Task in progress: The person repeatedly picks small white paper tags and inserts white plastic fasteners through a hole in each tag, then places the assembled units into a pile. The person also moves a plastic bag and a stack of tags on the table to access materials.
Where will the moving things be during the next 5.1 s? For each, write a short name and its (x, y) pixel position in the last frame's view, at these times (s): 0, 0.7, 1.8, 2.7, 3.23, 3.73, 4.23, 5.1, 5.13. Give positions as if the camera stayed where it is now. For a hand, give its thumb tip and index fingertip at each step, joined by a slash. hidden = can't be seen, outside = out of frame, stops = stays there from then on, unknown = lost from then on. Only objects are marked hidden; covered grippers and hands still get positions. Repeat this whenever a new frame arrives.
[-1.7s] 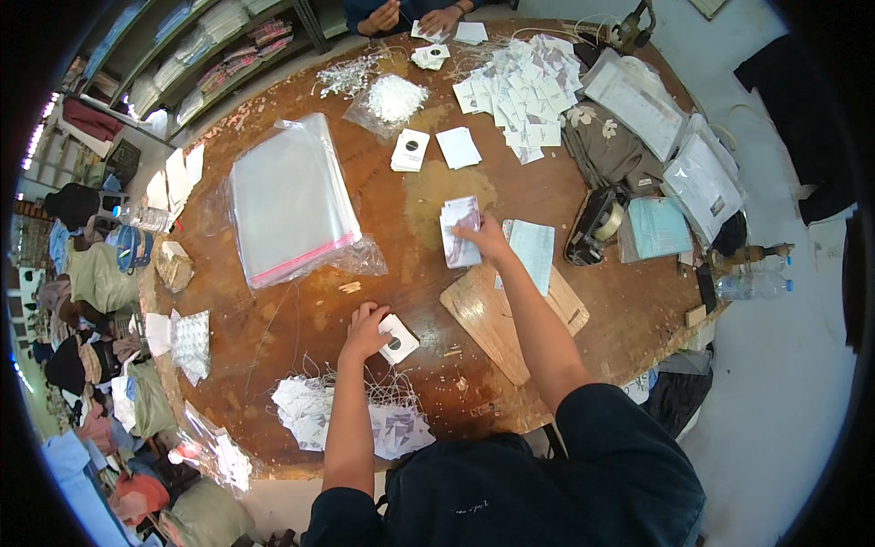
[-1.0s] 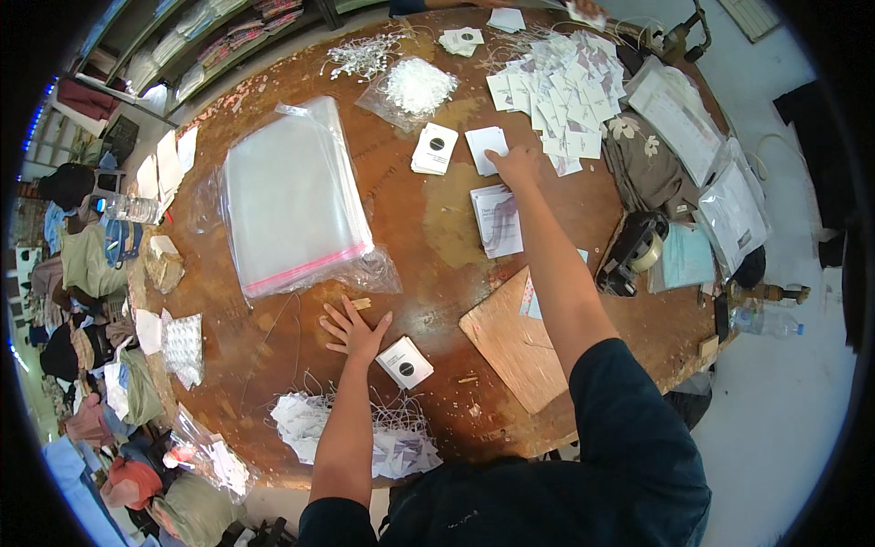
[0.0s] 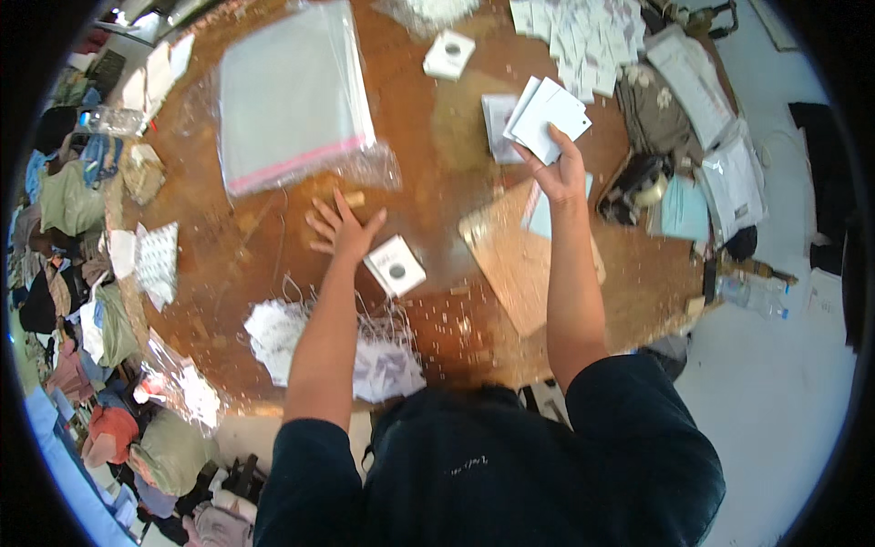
stack of purple-printed tags: (500, 129) (500, 129) (500, 129) (537, 68) stops
stack of plain white tags: (548, 119) (580, 179) hidden hidden hidden hidden hidden hidden hidden
pile of tags with string fasteners: (335, 350) (335, 350) (335, 350) (335, 350) (335, 350) (335, 350) (335, 350) (316, 352) (314, 351)
right hand: (547, 125)/(536, 113) (590, 203)/(577, 139) (528, 161)/(529, 172) (546, 74)/(540, 78) (427, 215)/(434, 202) (437, 247)/(437, 231) (435, 306)/(437, 290) (368, 359)/(392, 311) (364, 359)/(387, 311)

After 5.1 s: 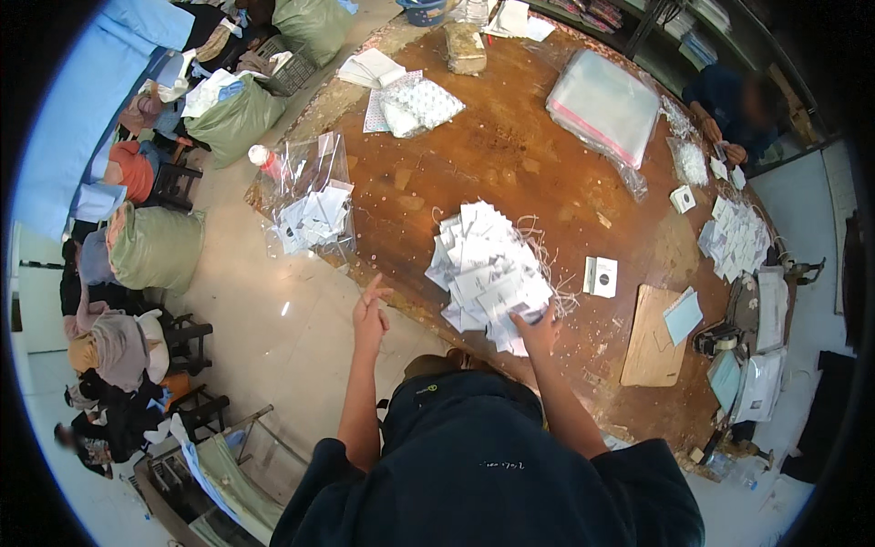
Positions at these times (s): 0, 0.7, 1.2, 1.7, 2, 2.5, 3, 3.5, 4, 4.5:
stack of white tags with black round logo: (600, 276) (600, 276) (600, 276) (600, 276) (600, 276) (600, 276) (589, 261) (619, 284) (618, 279) (616, 262)
pile of tags with string fasteners: (491, 276) (421, 207) (412, 203) (398, 204) (384, 202) stops
thin metal rod with thread: hidden (372, 207) (378, 199) (427, 225) hidden hidden hidden (560, 246) (604, 236) (605, 233)
left hand: (374, 296)/(376, 277) (372, 278)/(377, 263) (367, 279)/(380, 268) (404, 287)/(412, 270) (397, 283)/(403, 267) (384, 274)/(385, 259) (396, 293)/(399, 278) (501, 292)/(508, 284) (572, 267)/(564, 242) (606, 268)/(598, 252)
right hand: (511, 316)/(553, 298) (413, 245)/(459, 229) (448, 207)/(489, 208) (401, 166)/(423, 155) (386, 164)/(406, 151) (433, 253)/(464, 238) (565, 274)/(597, 252) (618, 290)/(607, 270) (609, 295)/(602, 273) (607, 273)/(608, 263)

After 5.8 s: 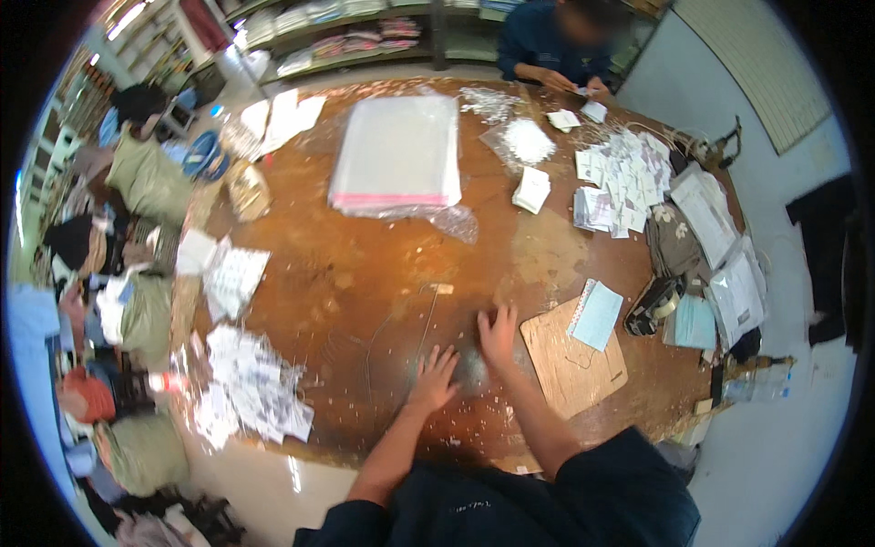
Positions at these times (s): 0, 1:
left hand: (461, 390)/(457, 354) (359, 469)/(367, 458)
right hand: (482, 314)/(498, 298) (426, 402)/(440, 389)

